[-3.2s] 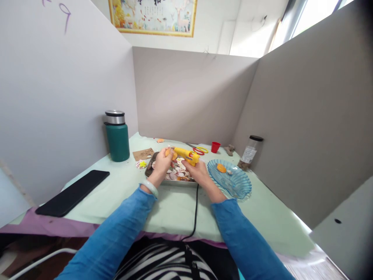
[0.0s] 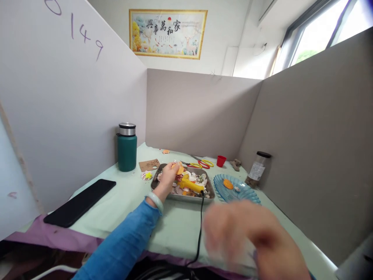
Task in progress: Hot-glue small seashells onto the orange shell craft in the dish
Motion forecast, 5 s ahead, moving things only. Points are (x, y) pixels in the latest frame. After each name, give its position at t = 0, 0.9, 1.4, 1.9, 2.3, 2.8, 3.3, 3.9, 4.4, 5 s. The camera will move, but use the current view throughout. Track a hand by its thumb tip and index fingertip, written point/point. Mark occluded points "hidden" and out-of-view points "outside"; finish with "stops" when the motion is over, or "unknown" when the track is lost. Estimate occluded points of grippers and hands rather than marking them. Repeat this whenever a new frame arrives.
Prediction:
yellow hot glue gun: (192, 185) (195, 172) (201, 168) (199, 169) stops
right hand: (208, 229)/(196, 222) (193, 176)/(194, 175) (194, 175)/(195, 178) (191, 177)/(192, 180) stops

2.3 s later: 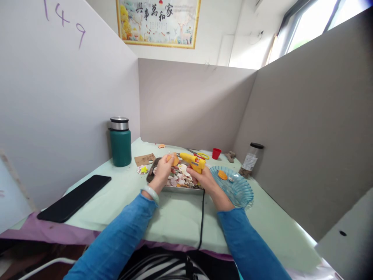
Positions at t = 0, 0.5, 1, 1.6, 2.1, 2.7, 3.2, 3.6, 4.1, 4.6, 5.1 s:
yellow hot glue gun: (194, 160) (193, 160) (193, 160) (193, 161) (191, 163) (192, 162) (192, 163) (191, 163) (193, 162) (193, 162) (201, 158)
orange shell craft: (174, 160) (175, 160) (175, 160) (174, 161) (176, 162) (172, 161) (173, 161) (175, 161) (175, 162) (175, 162) (183, 168)
left hand: (177, 156)/(176, 157) (178, 157)/(178, 159) (178, 157)/(178, 158) (177, 156)/(176, 157) (177, 158)/(177, 158) (174, 156)/(174, 156) (175, 156)/(175, 157) (177, 157)/(176, 159) (177, 157)/(177, 159) (177, 158)/(177, 159) (186, 164)/(184, 164)
right hand: (186, 168)/(188, 171) (186, 168)/(189, 171) (185, 168)/(188, 171) (185, 169)/(188, 172) (184, 171)/(186, 172) (185, 170)/(188, 172) (184, 170)/(188, 172) (184, 170)/(187, 172) (185, 169)/(188, 172) (185, 169)/(188, 172) (191, 163)/(193, 163)

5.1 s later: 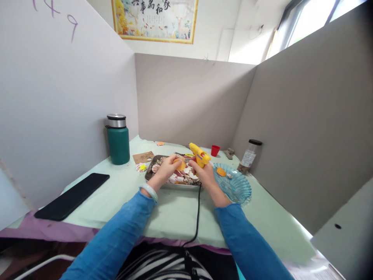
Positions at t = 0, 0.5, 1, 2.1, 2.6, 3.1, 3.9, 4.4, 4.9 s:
yellow hot glue gun: (199, 155) (200, 154) (198, 156) (195, 158) (195, 158) stops
orange shell craft: (181, 165) (183, 167) (182, 167) (176, 160) stops
left hand: (184, 161)/(183, 162) (188, 162)/(184, 165) (187, 161)/(184, 164) (177, 153)/(176, 156) (176, 152)/(175, 155) stops
right hand: (190, 160)/(192, 160) (191, 161)/(192, 158) (189, 162)/(191, 158) (188, 165)/(193, 172) (188, 165)/(192, 171) (186, 166)/(190, 171) stops

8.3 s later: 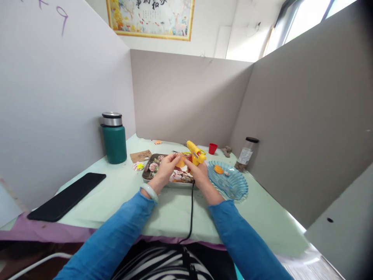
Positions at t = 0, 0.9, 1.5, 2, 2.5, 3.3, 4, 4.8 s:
yellow hot glue gun: (196, 152) (196, 153) (196, 153) (197, 153) (198, 153) (188, 157) stops
orange shell craft: (181, 163) (182, 165) (181, 165) (181, 164) (182, 164) (173, 156) stops
left hand: (184, 156)/(183, 157) (180, 158)/(180, 158) (183, 156)/(181, 160) (181, 155)/(181, 160) (185, 159)/(184, 159) (176, 153)/(173, 155) (176, 153)/(173, 156) (173, 151)/(172, 154)
right hand: (185, 159)/(187, 157) (186, 159)/(188, 157) (186, 159)/(188, 157) (186, 160)/(188, 157) (186, 159)/(188, 156) (181, 163)/(182, 165) (182, 166)/(182, 168) (183, 166)/(184, 167)

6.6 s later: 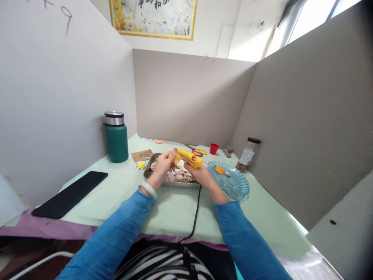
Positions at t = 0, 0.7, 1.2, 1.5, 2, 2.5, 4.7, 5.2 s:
yellow hot glue gun: (190, 158) (191, 157) (190, 158) (189, 158) (189, 158) (189, 158) hidden (197, 155)
orange shell craft: (175, 157) (174, 155) (174, 156) (172, 155) (171, 153) (172, 153) (184, 165) (183, 167)
left hand: (179, 153)/(177, 158) (175, 153)/(177, 154) (176, 152)/(177, 155) (175, 151)/(176, 152) (174, 151)/(175, 151) (175, 151)/(175, 153) (187, 160)/(186, 158) (185, 159)/(183, 160)

